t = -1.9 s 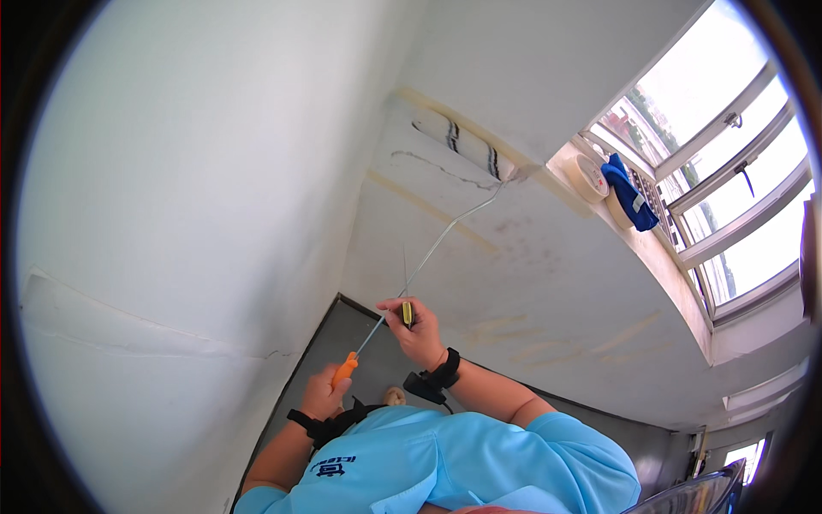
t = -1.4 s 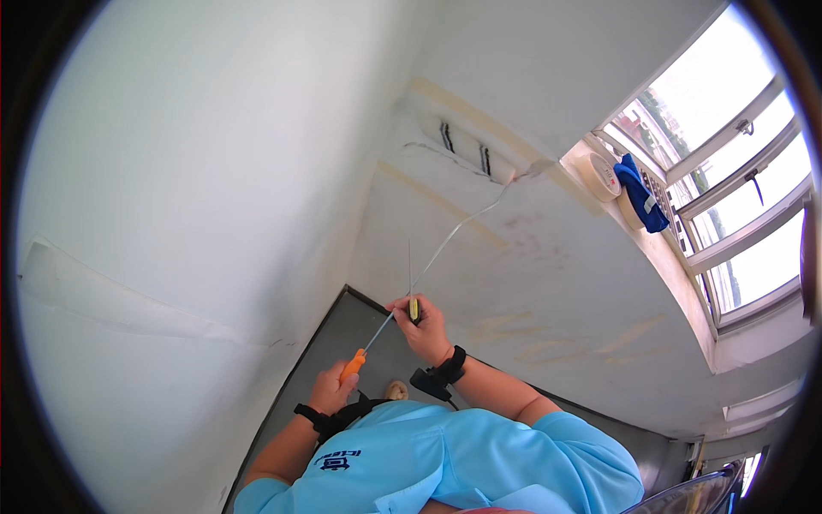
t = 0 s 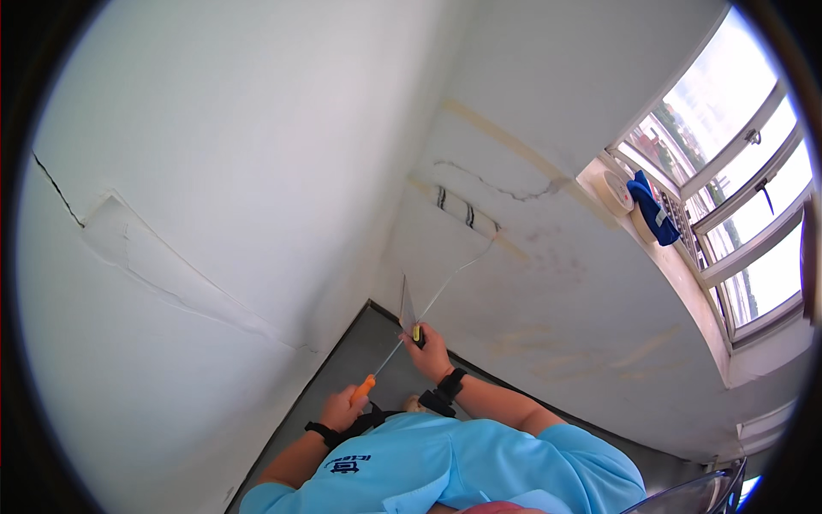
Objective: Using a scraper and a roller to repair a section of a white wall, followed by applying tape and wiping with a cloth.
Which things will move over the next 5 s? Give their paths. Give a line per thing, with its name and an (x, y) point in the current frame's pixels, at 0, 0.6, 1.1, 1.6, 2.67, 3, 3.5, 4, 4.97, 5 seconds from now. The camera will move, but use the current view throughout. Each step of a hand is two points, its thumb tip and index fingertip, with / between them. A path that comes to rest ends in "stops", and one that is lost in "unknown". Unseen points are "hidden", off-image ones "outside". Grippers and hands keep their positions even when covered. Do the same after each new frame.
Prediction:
paint roller with orange handle: (448, 280) (458, 237) (451, 230) (446, 239) (426, 272) (414, 276) (403, 302) (497, 336) (644, 256) (649, 259)
scraper with black and yellow handle: (414, 324) (419, 306) (414, 296) (410, 300) (398, 313) (411, 317) (490, 409) (505, 459) (640, 509) (650, 503)
left hand: (367, 398)/(362, 397) (357, 382)/(354, 378) (348, 372)/(348, 368) (347, 374)/(347, 370) (348, 387)/(347, 388) (345, 388)/(341, 384) (307, 417)/(301, 403) (344, 406)/(339, 391) (522, 410)/(516, 395) (527, 409)/(521, 395)
right hand: (404, 339)/(409, 331) (402, 319)/(400, 307) (397, 309)/(394, 293) (396, 314)/(394, 297) (390, 328)/(390, 316) (397, 326)/(396, 322) (473, 411)/(475, 414) (494, 463)/(496, 462) (633, 509)/(632, 510) (650, 497)/(649, 497)

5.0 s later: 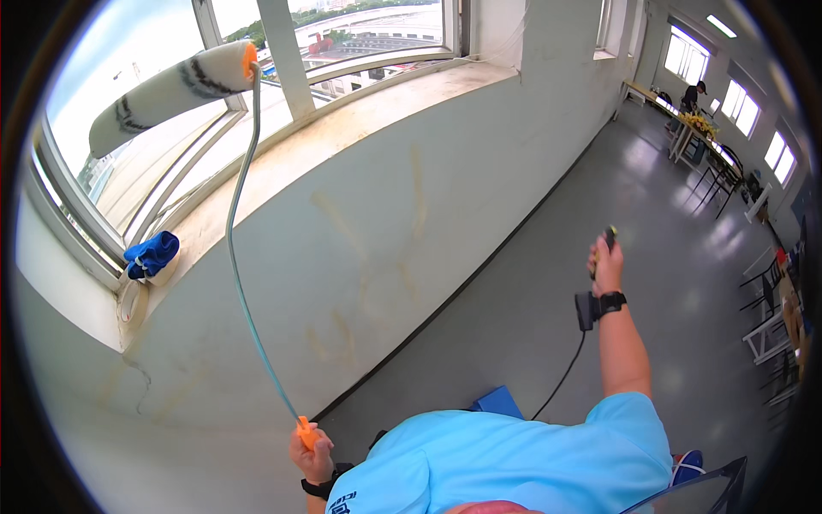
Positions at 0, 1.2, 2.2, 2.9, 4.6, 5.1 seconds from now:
paint roller with orange handle: (229, 231) (428, 107) (444, 96) (422, 97) (397, 110) (397, 110)
scraper with black and yellow handle: (609, 239) (575, 99) (493, 84) (491, 82) (428, 95) (428, 95)
left hand: (320, 437)/(315, 425) (337, 266)/(334, 258) (338, 201)/(336, 214) (301, 170)/(290, 163) outside outside
right hand: (599, 238)/(599, 236) (578, 121)/(581, 107) (505, 96)/(505, 87) (505, 93)/(506, 83) (470, 127)/(481, 107) (245, 361)/(240, 354)

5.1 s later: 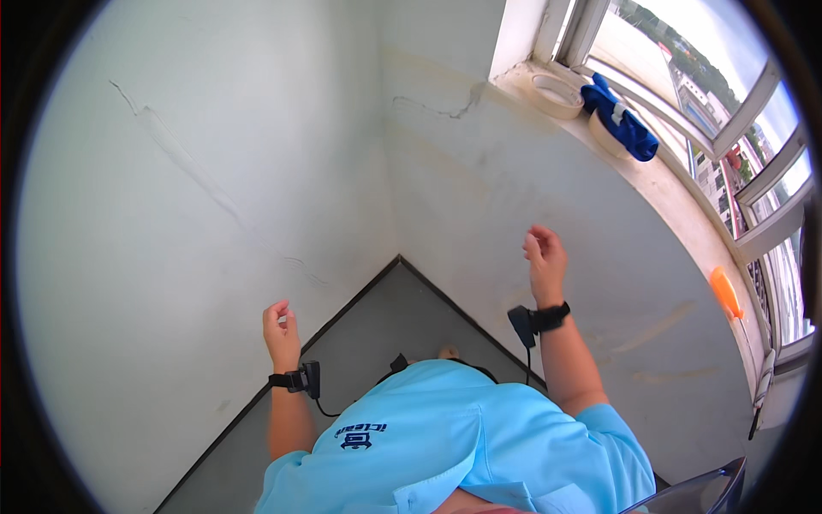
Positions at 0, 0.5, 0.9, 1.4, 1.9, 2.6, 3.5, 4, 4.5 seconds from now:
strip of masking tape: (443, 161) (443, 161) (443, 161) (443, 161) (452, 164) (407, 211) (405, 212) (403, 222) (400, 222)
left hand: (289, 313)/(286, 304) (320, 301)/(317, 295) (346, 242)/(347, 237) (360, 217)/(364, 213) (365, 226)/(370, 223) (368, 196)/(365, 179) (397, 199)/(401, 197) (395, 196)/(401, 193) (395, 206)/(398, 203)
right hand: (529, 238)/(532, 229) (483, 204)/(479, 205) (487, 202)/(484, 204) (484, 208)/(483, 210) (500, 202)/(495, 208) (436, 232)/(440, 226) (559, 149)/(571, 157) (538, 150)/(541, 156) (469, 169)/(469, 160)

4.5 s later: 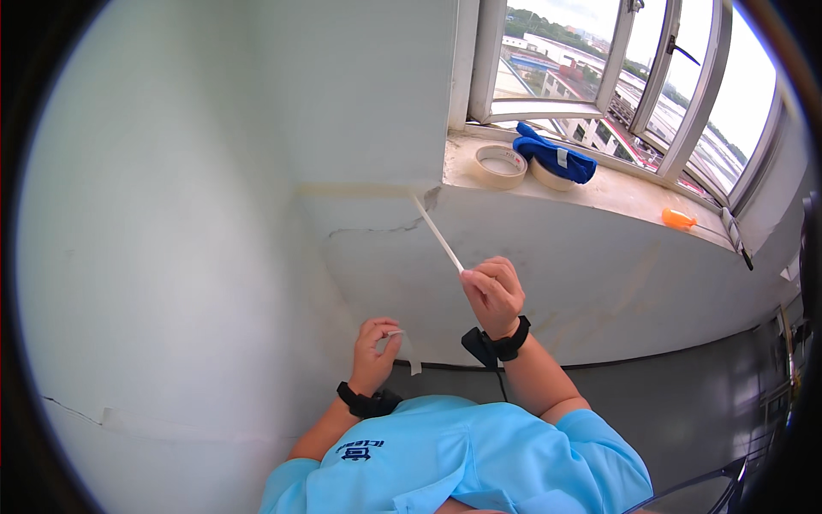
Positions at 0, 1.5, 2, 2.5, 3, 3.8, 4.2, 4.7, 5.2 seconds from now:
strip of masking tape: (410, 347) (415, 395) (579, 385) (664, 347) (672, 307) (675, 297) (673, 302) (665, 304) (649, 291)
strip of masking tape: (408, 193) (494, 405) (605, 432) (652, 446) (703, 389) (714, 311) (711, 313) (708, 306) (702, 307)
left hand: (398, 337)/(398, 332) (414, 371)/(416, 376) (600, 368)/(604, 361) (680, 325)/(680, 319) (690, 295)/(688, 291) (694, 280)/(688, 287) (697, 276)/(689, 287) (693, 276)/(680, 291) (667, 309)/(655, 312)
right hand: (466, 275)/(472, 272) (496, 414)/(496, 413) (610, 431)/(612, 428) (652, 452)/(656, 450) (709, 393)/(712, 389) (715, 290)/(719, 288) (715, 282)/(720, 285) (714, 284)/(719, 287) (699, 312)/(699, 307)

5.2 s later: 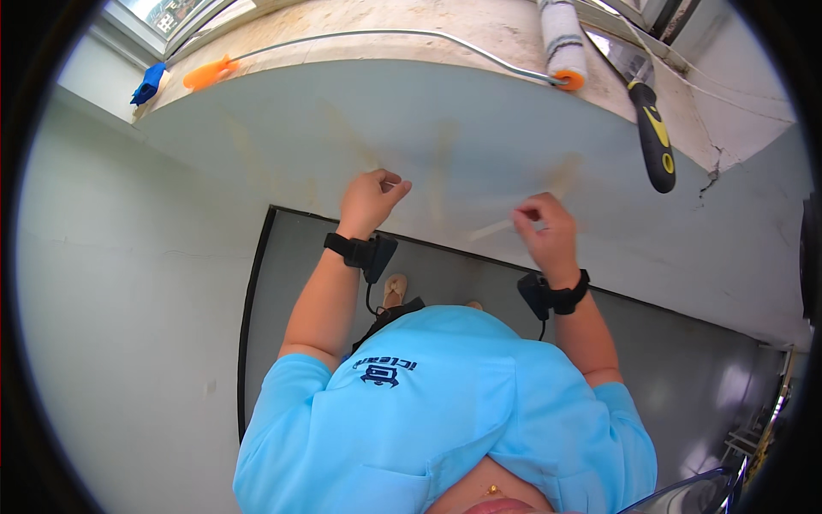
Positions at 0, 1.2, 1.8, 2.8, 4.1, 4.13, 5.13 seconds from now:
strip of masking tape: (520, 212) (556, 202) stops
blue cloth: (149, 85) (144, 82) (91, 210) (644, 367) (642, 347) (638, 347) (785, 199)
left hand: (408, 185)/(394, 186) (145, 83)/(144, 78) (63, 202)/(58, 167) (626, 383)/(652, 346) (628, 345)/(626, 326) (625, 343)/(623, 323) (540, 305)/(542, 282)
right hand: (508, 219)/(518, 209) (477, 392)/(480, 396) (619, 505)/(630, 494) (672, 379)/(669, 350) (668, 304)/(656, 294) (667, 298)/(656, 288) (774, 218)/(790, 206)

